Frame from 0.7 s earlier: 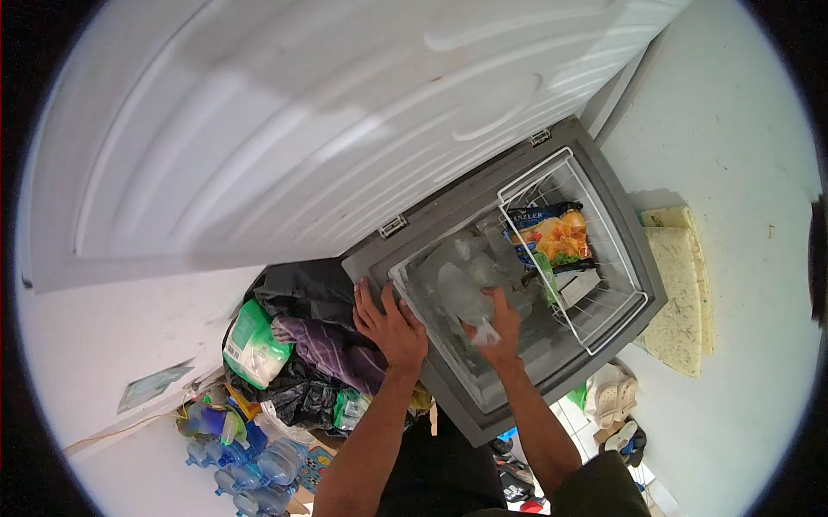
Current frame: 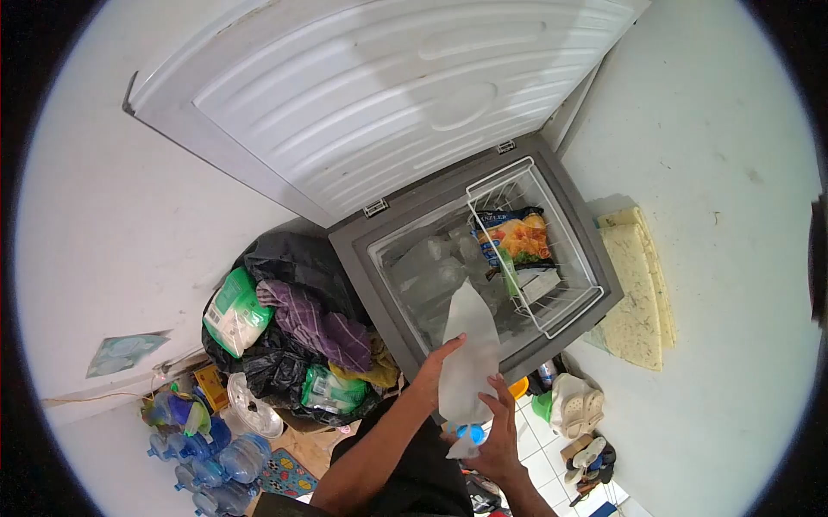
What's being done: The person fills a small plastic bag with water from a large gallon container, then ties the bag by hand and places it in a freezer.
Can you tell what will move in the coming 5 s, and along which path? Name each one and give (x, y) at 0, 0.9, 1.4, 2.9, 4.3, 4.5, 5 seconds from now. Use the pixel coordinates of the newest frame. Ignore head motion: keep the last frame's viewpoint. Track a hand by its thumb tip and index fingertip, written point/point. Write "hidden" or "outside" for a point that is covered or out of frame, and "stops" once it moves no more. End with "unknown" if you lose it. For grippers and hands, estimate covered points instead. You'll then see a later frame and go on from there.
ice block in clear plastic bag: (468, 355) (468, 295) (476, 266) hidden hidden hidden hidden
ice block in clear plastic bag: (433, 280) (433, 280) (433, 280) (433, 280) (424, 267) stops
left hand: (463, 333)/(478, 339) (387, 310)/(360, 293) (394, 307)/(366, 292) (397, 307)/(368, 294) unknown
right hand: (454, 431)/(489, 390) (466, 306)/(481, 298) (471, 284)/(493, 278) (452, 278)/(472, 271) (442, 250)/(440, 247) (437, 251)/(436, 250) (424, 248)/(440, 239)

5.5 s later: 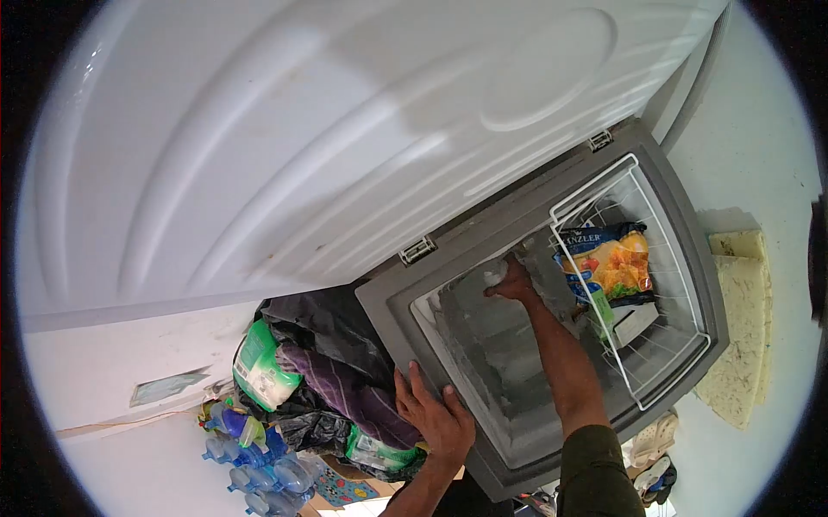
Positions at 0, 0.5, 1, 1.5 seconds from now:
ice block in clear plastic bag: (480, 283) (484, 285) (480, 303) (622, 452)
right hand: (485, 295)/(505, 254) (495, 300)/(498, 263) (498, 331)/(486, 296) outside/(682, 470)

